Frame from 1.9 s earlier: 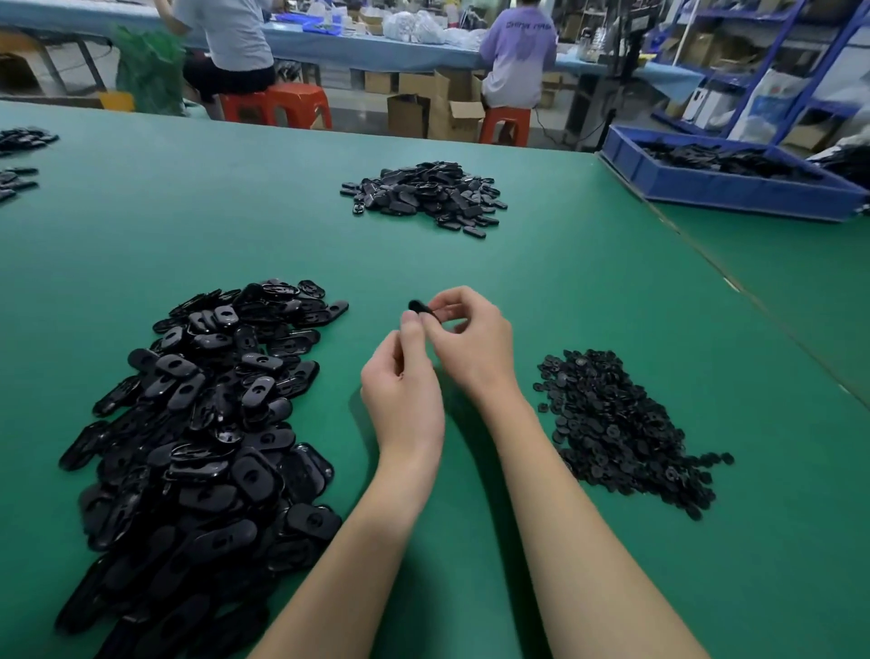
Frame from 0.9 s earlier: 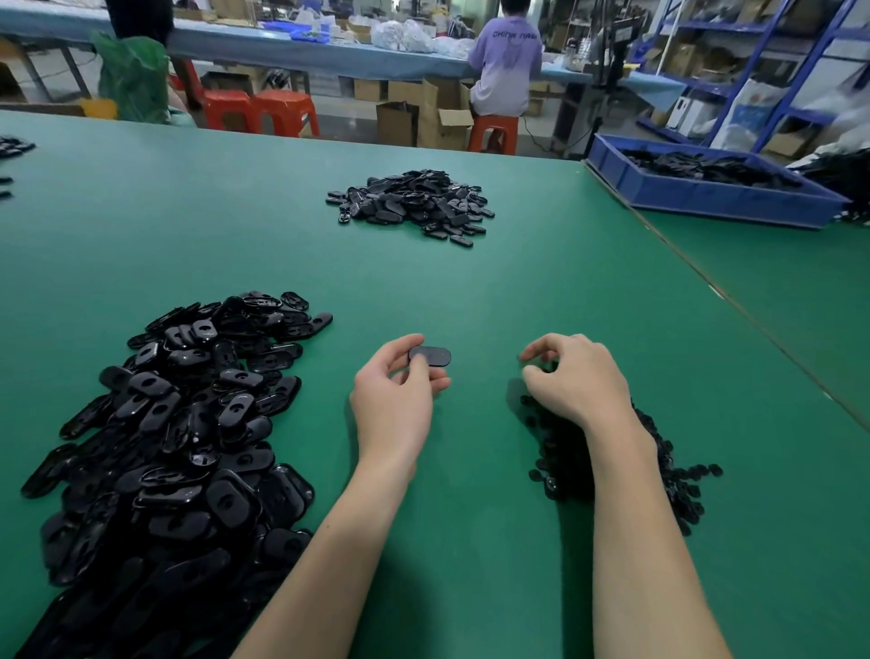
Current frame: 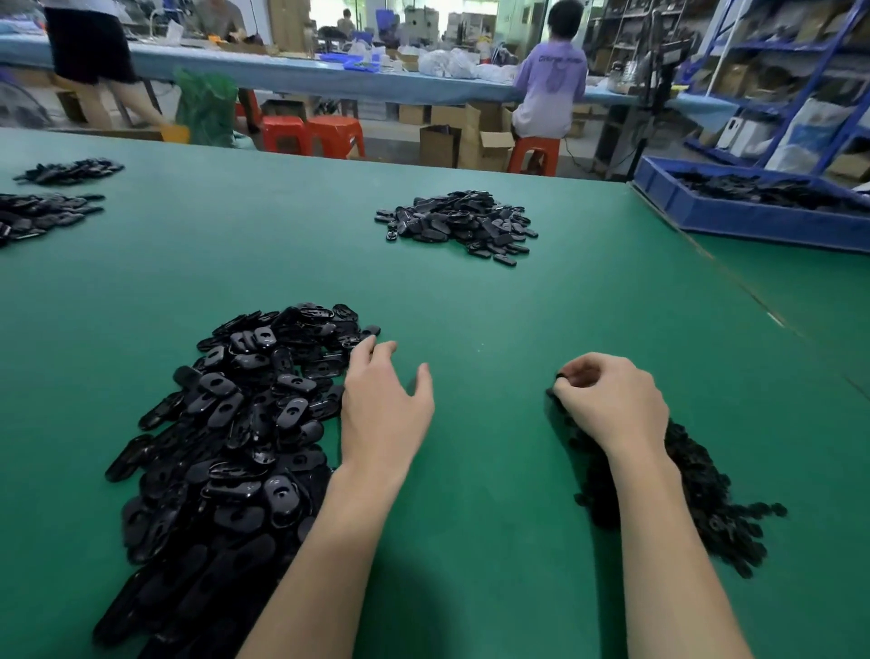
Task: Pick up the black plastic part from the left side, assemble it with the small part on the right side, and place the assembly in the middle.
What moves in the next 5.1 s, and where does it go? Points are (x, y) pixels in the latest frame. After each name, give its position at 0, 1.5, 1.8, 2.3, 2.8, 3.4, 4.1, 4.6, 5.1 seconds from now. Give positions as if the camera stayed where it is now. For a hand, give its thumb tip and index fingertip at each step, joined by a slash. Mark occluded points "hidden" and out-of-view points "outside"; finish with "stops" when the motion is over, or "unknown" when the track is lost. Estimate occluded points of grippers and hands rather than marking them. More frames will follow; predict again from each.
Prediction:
black oval plastic part: hidden (477, 376) (467, 367) (479, 354) (482, 358) (497, 361) (488, 365) (494, 372) (493, 374)
small black round disc: hidden (556, 374) (524, 348) (486, 373) (500, 372) (507, 369) hidden hidden hidden
left hand: (419, 364)/(390, 343) (468, 373)/(467, 366) (472, 378)/(469, 353) (464, 358)/(473, 358) (480, 363)/(481, 354) (496, 377)/(487, 366) (480, 367)/(473, 360) (486, 373)/(489, 366) (482, 379)/(485, 373)
right hand: (564, 381)/(563, 375) (560, 372)/(565, 374) (522, 351)/(526, 347) (489, 379)/(493, 377) (504, 381)/(504, 377) (512, 382)/(505, 372) (507, 376)/(510, 372) (505, 378)/(508, 376) (494, 376)/(503, 375)

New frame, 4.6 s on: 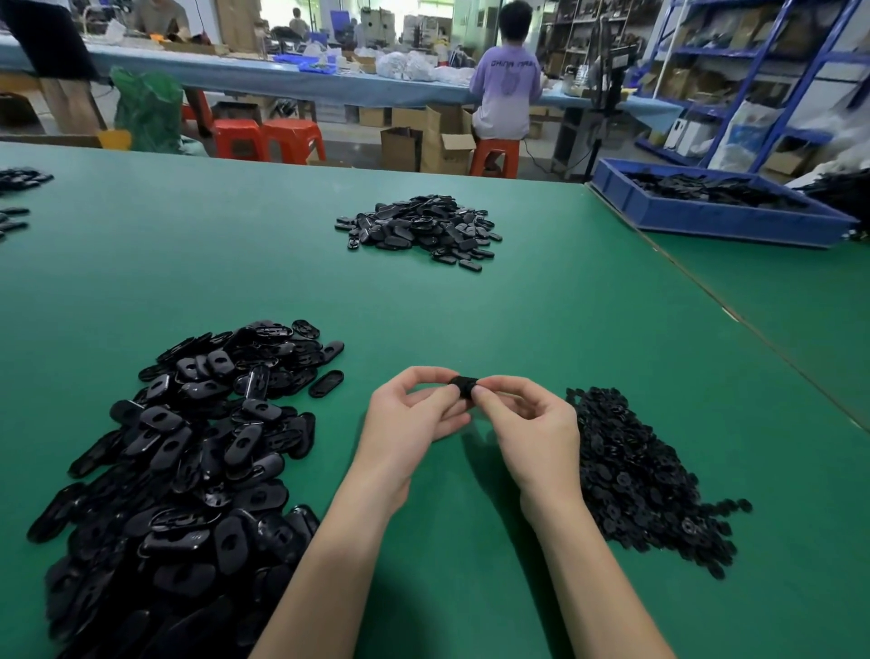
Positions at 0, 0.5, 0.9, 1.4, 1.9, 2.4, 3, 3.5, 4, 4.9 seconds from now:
black oval plastic part: (464, 387) (462, 390) (460, 389) (453, 397) (454, 399) (454, 354) (445, 349) stops
left hand: (456, 388)/(458, 381) (451, 395)/(455, 388) (455, 394)/(450, 384) (453, 405)/(456, 392) (453, 405)/(455, 395) (447, 354)/(445, 341) (399, 342)/(398, 322) (338, 358)/(343, 331) (444, 365)/(446, 348) (463, 388)/(455, 375)
right hand: (475, 392)/(478, 390) (464, 391)/(473, 389) (463, 393)/(479, 392) (458, 398)/(471, 403) (457, 402)/(474, 407) (479, 377)/(491, 375) (472, 390)/(480, 389) (474, 397)/(474, 401) (474, 392)/(471, 395) (533, 393)/(520, 390)

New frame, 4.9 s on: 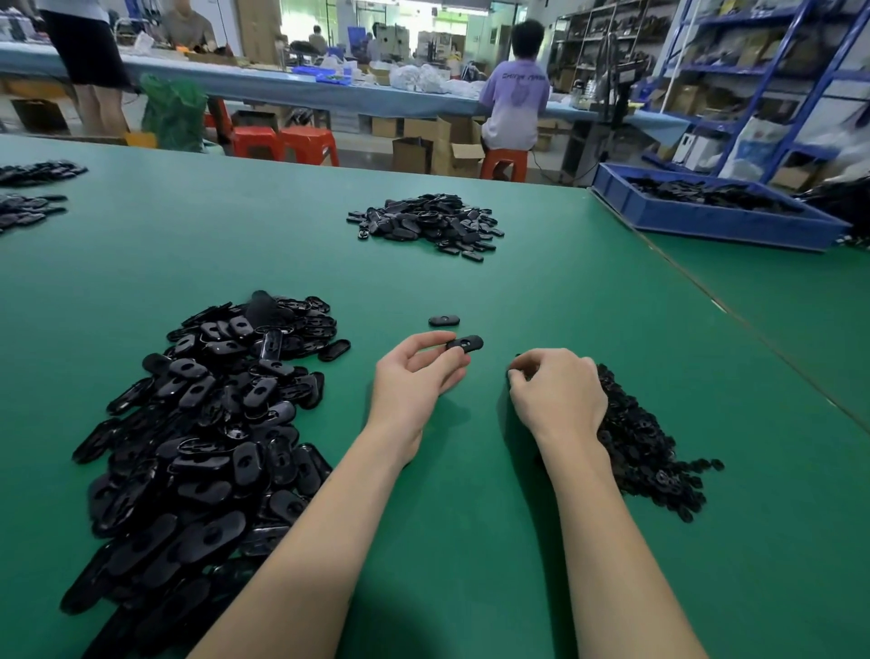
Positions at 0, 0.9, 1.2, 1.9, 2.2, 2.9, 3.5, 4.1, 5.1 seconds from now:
black oval plastic part: (465, 344) (439, 336) (443, 338) (457, 341) (460, 345) (456, 349) (457, 354) (462, 356) (434, 316)
small black round disc: hidden (481, 349) (453, 345) hidden hidden hidden hidden hidden hidden
left hand: (459, 352)/(453, 341) (445, 346)/(441, 340) (453, 349)/(447, 330) (448, 342)/(460, 325) (454, 343)/(467, 326) (455, 354)/(454, 335) (458, 359)/(453, 346) (462, 362)/(465, 357) (434, 317)/(423, 309)
right hand: (525, 363)/(513, 361) (489, 350)/(487, 352) (455, 349)/(455, 348) (468, 346)/(471, 342) (467, 347)/(471, 345) (463, 350)/(473, 350) (465, 356)/(472, 356) (468, 358)/(475, 366) (484, 335)/(475, 347)

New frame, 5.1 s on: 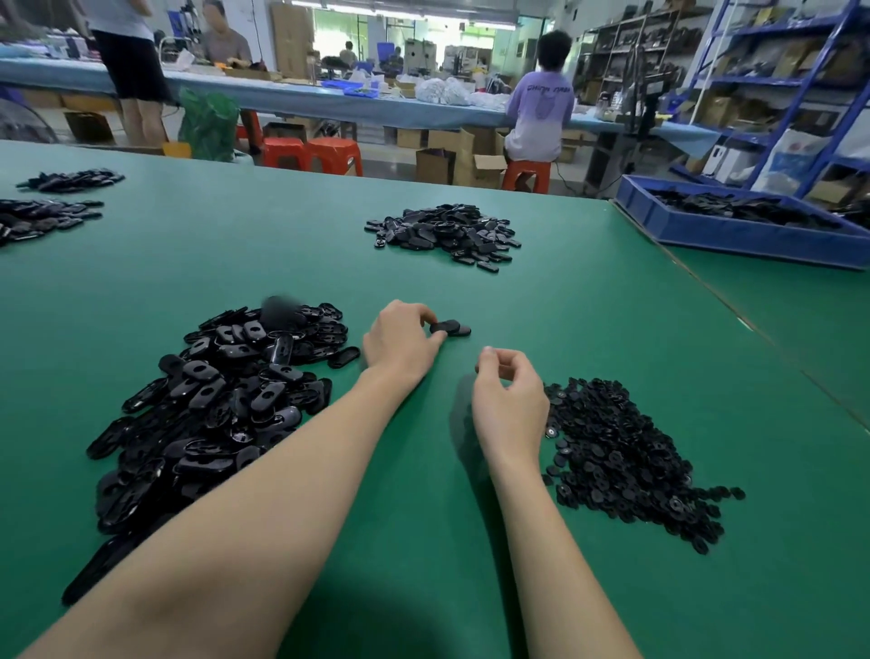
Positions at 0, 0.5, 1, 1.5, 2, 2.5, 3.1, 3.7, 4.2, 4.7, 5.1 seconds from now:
small black round disc: hidden hidden hidden hidden hidden hidden hidden (529, 371) (513, 347) (476, 351) hidden
left hand: (445, 327)/(434, 318) (377, 340)/(360, 327) (373, 329)/(309, 295) (379, 333)/(363, 307) (384, 340)/(352, 325) (445, 349)/(447, 341) (462, 360)/(466, 349) (457, 354)/(457, 344) (455, 355)/(458, 347) (452, 354)/(460, 342) (452, 354)/(464, 339)
right hand: (494, 347)/(484, 359) (483, 352)/(473, 366) (479, 354)/(466, 372) (475, 356)/(464, 375) (473, 356)/(462, 375) (477, 356)/(466, 374) (474, 359)/(469, 365) (531, 368)/(527, 368) (519, 333)/(511, 341) (478, 358)/(479, 355) (480, 360)/(484, 351)

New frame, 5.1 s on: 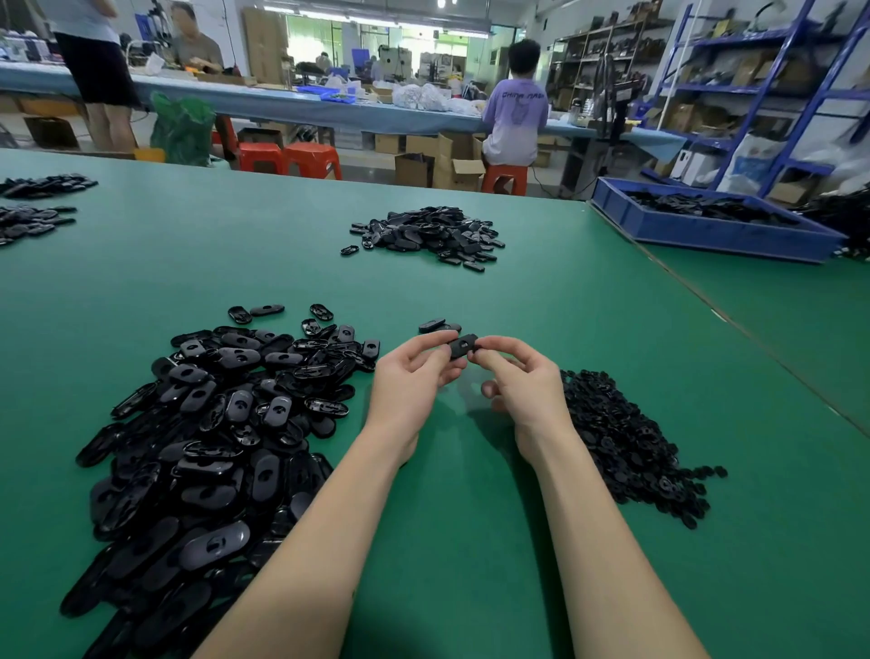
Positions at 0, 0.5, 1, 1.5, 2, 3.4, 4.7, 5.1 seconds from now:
black oval plastic part: (461, 347) (463, 347) (465, 347) (468, 356) (460, 356) (469, 358) hidden (447, 322)
left hand: (445, 350)/(457, 335) (452, 349)/(460, 335) (455, 349)/(459, 338) (454, 351)/(464, 345) (456, 362)/(460, 349) (468, 365)/(467, 353) (467, 336)/(463, 317) (424, 348)/(421, 331)
right hand: (473, 355)/(477, 346) (477, 348)/(477, 340) (469, 352)/(473, 348) (467, 357)/(480, 347) (463, 361)/(471, 359) (472, 365)/(483, 363) (478, 347)/(470, 362) (466, 345)/(462, 364)

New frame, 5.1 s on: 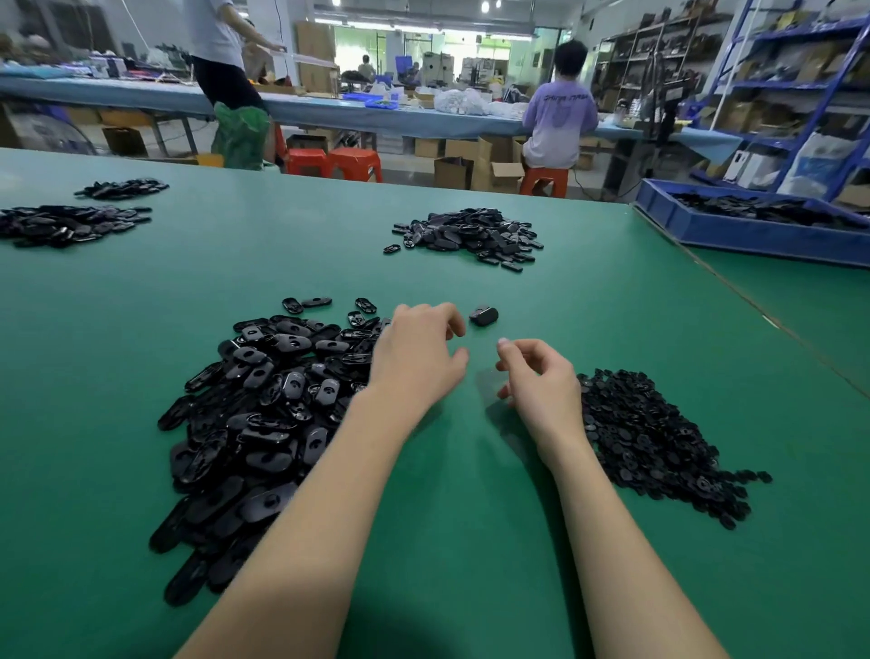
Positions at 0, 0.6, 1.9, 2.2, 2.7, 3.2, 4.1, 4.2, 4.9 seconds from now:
black oval plastic part: hidden hidden (506, 356) (491, 344) (493, 344) (491, 345) (498, 343) (498, 344) (494, 350)
small black round disc: hidden hidden (555, 383) (543, 342) (510, 347) (519, 338) hidden hidden hidden
left hand: (463, 340)/(461, 324) (351, 353)/(368, 342) (502, 371)/(503, 356) (489, 348)/(489, 349) (495, 347)/(492, 330) (478, 335)/(482, 332) (495, 342)/(496, 339) (497, 344)/(496, 341) (493, 360)/(494, 343)
right hand: (503, 339)/(499, 357) (487, 348)/(486, 363) (566, 386)/(555, 378) (552, 341)/(549, 335) (512, 358)/(512, 347) (518, 340)/(518, 332) (501, 352)/(506, 347) (501, 352)/(507, 348) (498, 360)/(508, 354)

